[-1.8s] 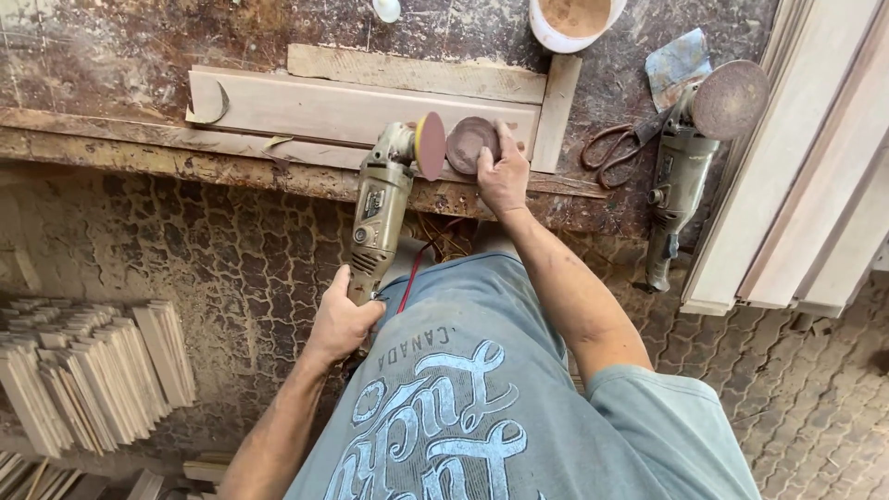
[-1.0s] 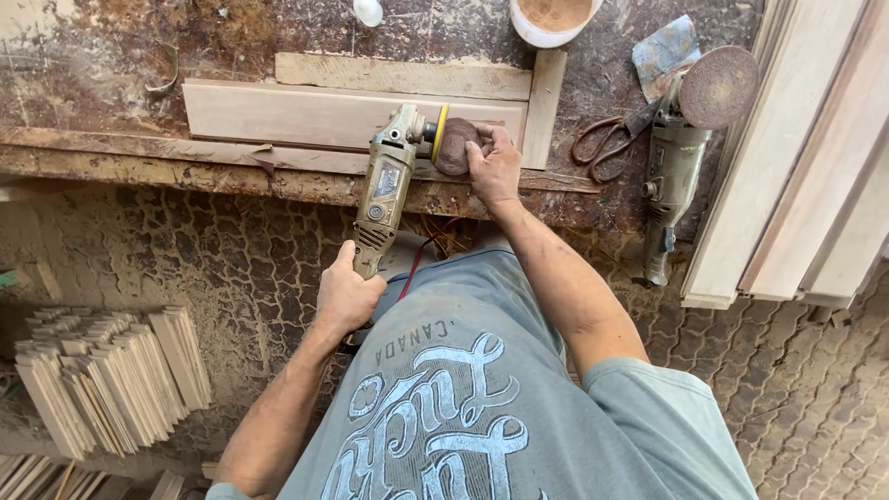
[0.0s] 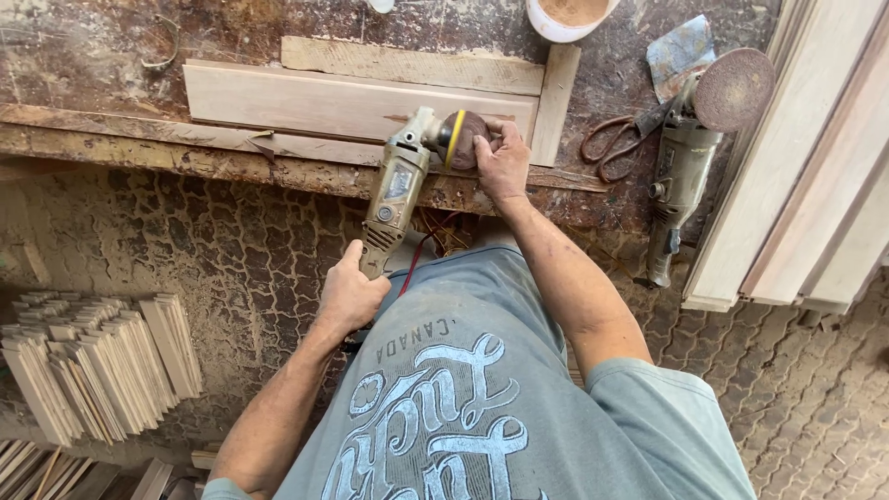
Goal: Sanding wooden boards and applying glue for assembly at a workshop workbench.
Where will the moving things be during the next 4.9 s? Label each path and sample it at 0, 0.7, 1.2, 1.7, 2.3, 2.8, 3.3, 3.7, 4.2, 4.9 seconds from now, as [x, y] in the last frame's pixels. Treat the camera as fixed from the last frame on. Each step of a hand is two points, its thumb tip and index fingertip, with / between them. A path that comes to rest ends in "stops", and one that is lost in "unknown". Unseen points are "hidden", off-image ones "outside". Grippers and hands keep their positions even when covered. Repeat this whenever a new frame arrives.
angle grinder with yellow sanding pad: [399, 187] [399, 179] [407, 179] [404, 177] [405, 178] [306, 241] [150, 320] [50, 274] [160, 199] [267, 172]
worn brown sanding disc: [465, 140] [461, 141] [463, 144] [461, 142] [462, 142] [602, 183] [572, 200] stops
left hand: [383, 282]/[374, 258] [388, 276]/[377, 252] [389, 276]/[382, 250] [390, 275]/[381, 245] [391, 275]/[378, 240] [335, 330]/[328, 317] [203, 379]/[189, 353] [129, 340]/[108, 336] [226, 279]/[222, 283] [266, 242]/[280, 280]
right hand: [474, 138]/[484, 124] [485, 138]/[484, 126] [484, 138]/[484, 128] [484, 139]/[486, 128] [488, 137]/[488, 127] [625, 182]/[625, 150] [245, 177]/[238, 107] outside/[53, 253] [107, 210]/[129, 194] [214, 176]/[232, 169]

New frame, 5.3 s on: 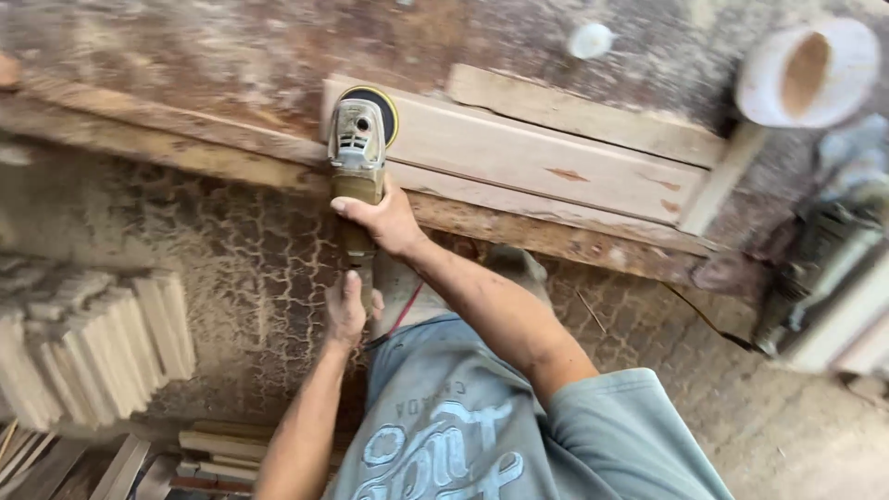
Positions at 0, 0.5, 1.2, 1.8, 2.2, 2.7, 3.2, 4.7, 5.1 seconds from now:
angle grinder with yellow sanding pad: [357, 187] [593, 233] [607, 223] [292, 167] [599, 228] [514, 209] [359, 196] [556, 253] [693, 315]
left hand: [348, 268]/[377, 301] [540, 294]/[516, 327] [550, 288]/[515, 309] [295, 260]/[344, 293] [541, 295]/[508, 321] [472, 283]/[449, 317] [344, 285]/[369, 324] [499, 318]/[478, 334] [559, 357]/[557, 321]
right hand: [329, 204]/[352, 182] [582, 237]/[585, 227] [598, 228]/[591, 215] [256, 192]/[281, 167] [585, 230]/[587, 216] [499, 225]/[502, 209] [331, 221]/[353, 197] [540, 263]/[543, 248] [669, 328]/[682, 304]

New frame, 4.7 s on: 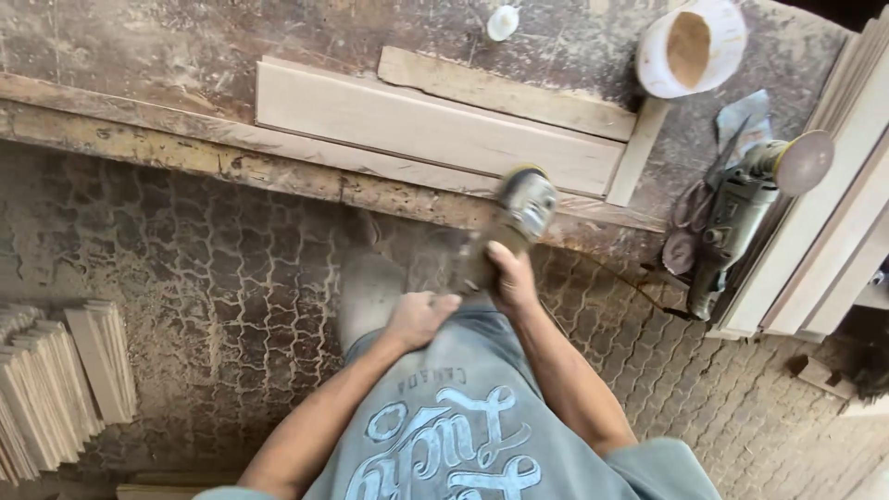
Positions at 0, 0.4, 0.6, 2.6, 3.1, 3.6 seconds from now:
angle grinder with yellow sanding pad: [506, 236] [640, 299] [662, 324] [377, 264] [223, 249] [253, 256]
pale wooden board: [438, 129] [438, 129] [438, 129] outside outside outside
left hand: [456, 298]/[438, 320] [514, 332]/[510, 299] [537, 329]/[539, 303] outside outside outside
right hand: [491, 246]/[493, 233] [604, 287]/[614, 267] [620, 299]/[635, 278] [382, 302]/[410, 276] [245, 295]/[288, 275] [257, 281]/[314, 267]

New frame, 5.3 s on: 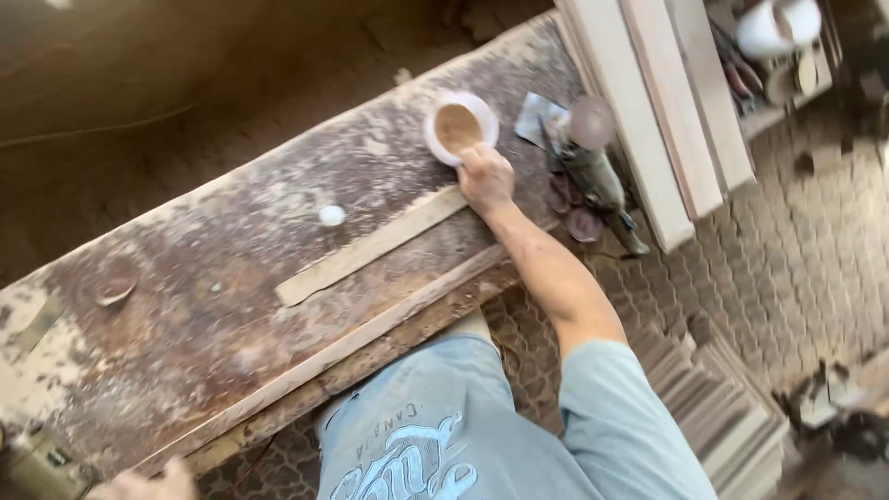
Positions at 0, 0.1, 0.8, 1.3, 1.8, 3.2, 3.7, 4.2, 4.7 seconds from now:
pinkish wooden board: [671, 97] [671, 97] [671, 97] [671, 97] [678, 93] [348, 327] [338, 324] [353, 320] [410, 307]
white plastic tub of sawdust: [460, 128] [480, 108] [526, 121] stops
small white glue bottle: [331, 215] [331, 215] [421, 174] [498, 165] [498, 165] [498, 165] [498, 165] [498, 165] [483, 158]
left hand: [200, 435]/[160, 452] [265, 356]/[229, 352] [429, 177]/[411, 171] [452, 257]/[435, 244] [363, 398]/[358, 409] [392, 316]/[364, 303] [307, 340]/[265, 347] [287, 358]/[264, 376] [442, 303]/[432, 310]
right hand: [454, 170]/[465, 154] [465, 148]/[477, 151] [489, 319]/[499, 296] [565, 328]/[567, 317] [678, 202]/[717, 179] [521, 363]/[522, 346] [489, 375]/[490, 355] [478, 333]/[477, 312] [480, 173]/[485, 146]

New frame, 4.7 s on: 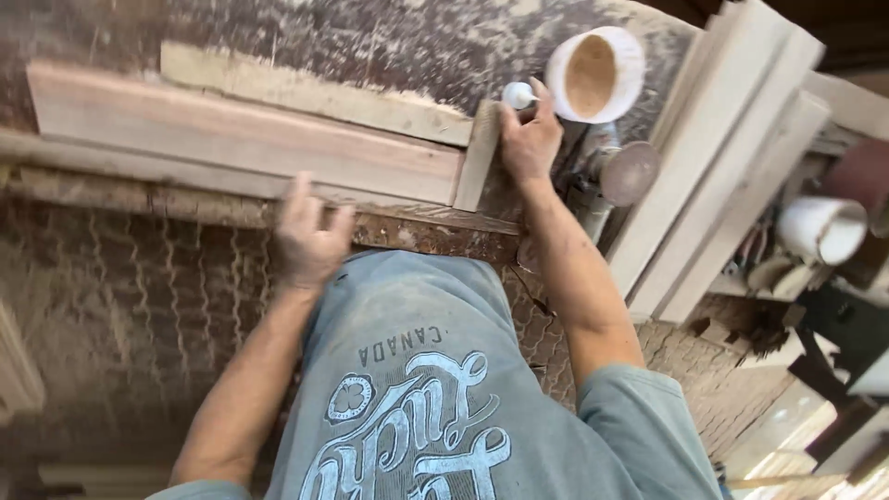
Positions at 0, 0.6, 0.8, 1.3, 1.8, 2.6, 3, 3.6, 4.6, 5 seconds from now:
small white glue bottle: [518, 96] [424, 248] [390, 247] [368, 236] [380, 236] [410, 236] [430, 230] [430, 228] [371, 239] [366, 236]
left hand: [341, 208]/[325, 205] [452, 257]/[436, 237] [421, 250]/[400, 228] [395, 244]/[371, 222] [408, 244]/[385, 223] [426, 241]/[415, 232] [442, 232]/[429, 247] [442, 231]/[429, 246] [397, 238]/[380, 233] [391, 233]/[379, 249]
right hand: [500, 109]/[532, 85] [498, 220]/[502, 207] [609, 104]/[613, 100] [588, 103]/[584, 116] [435, 187]/[441, 163] [437, 249]/[458, 188] [460, 264]/[476, 209] [460, 263]/[475, 209] [409, 236]/[434, 172] [473, 217]/[512, 166]

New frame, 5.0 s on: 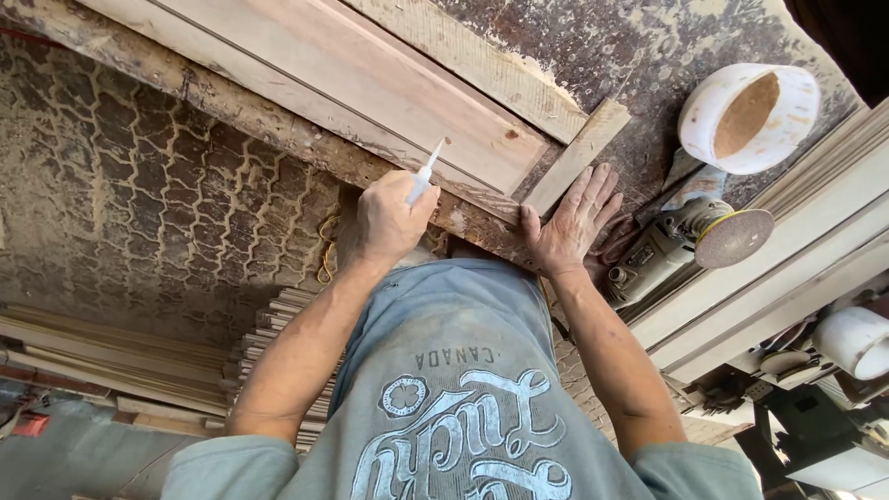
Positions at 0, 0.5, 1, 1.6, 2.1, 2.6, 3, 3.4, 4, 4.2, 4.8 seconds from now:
angle grinder with yellow sanding pad: hidden hidden hidden hidden hidden outside outside outside [206, 213] [348, 278] [265, 286]
pinkish wooden board: [354, 76] [354, 76] [354, 76] [354, 76] [354, 76] outside outside stops
small white glue bottle: [418, 186] [402, 173] [480, 179] [507, 195] [599, 90] [614, 27] stops
left hand: [436, 191]/[415, 203] [423, 178]/[407, 189] [493, 187]/[472, 193] [516, 211]/[496, 196] [449, 209]/[433, 200] outside outside outside [255, 214]/[288, 223] [328, 303]/[321, 231] [292, 252]/[270, 235]
right hand: [520, 206]/[586, 170] [515, 202]/[579, 162] [518, 208]/[588, 172] [523, 220]/[572, 189] [581, 87]/[606, 74] [521, 58]/[593, 30] [255, 167]/[297, 150] [211, 133]/[250, 104] [268, 242]/[268, 199] [397, 291]/[367, 196] [283, 273]/[320, 211]

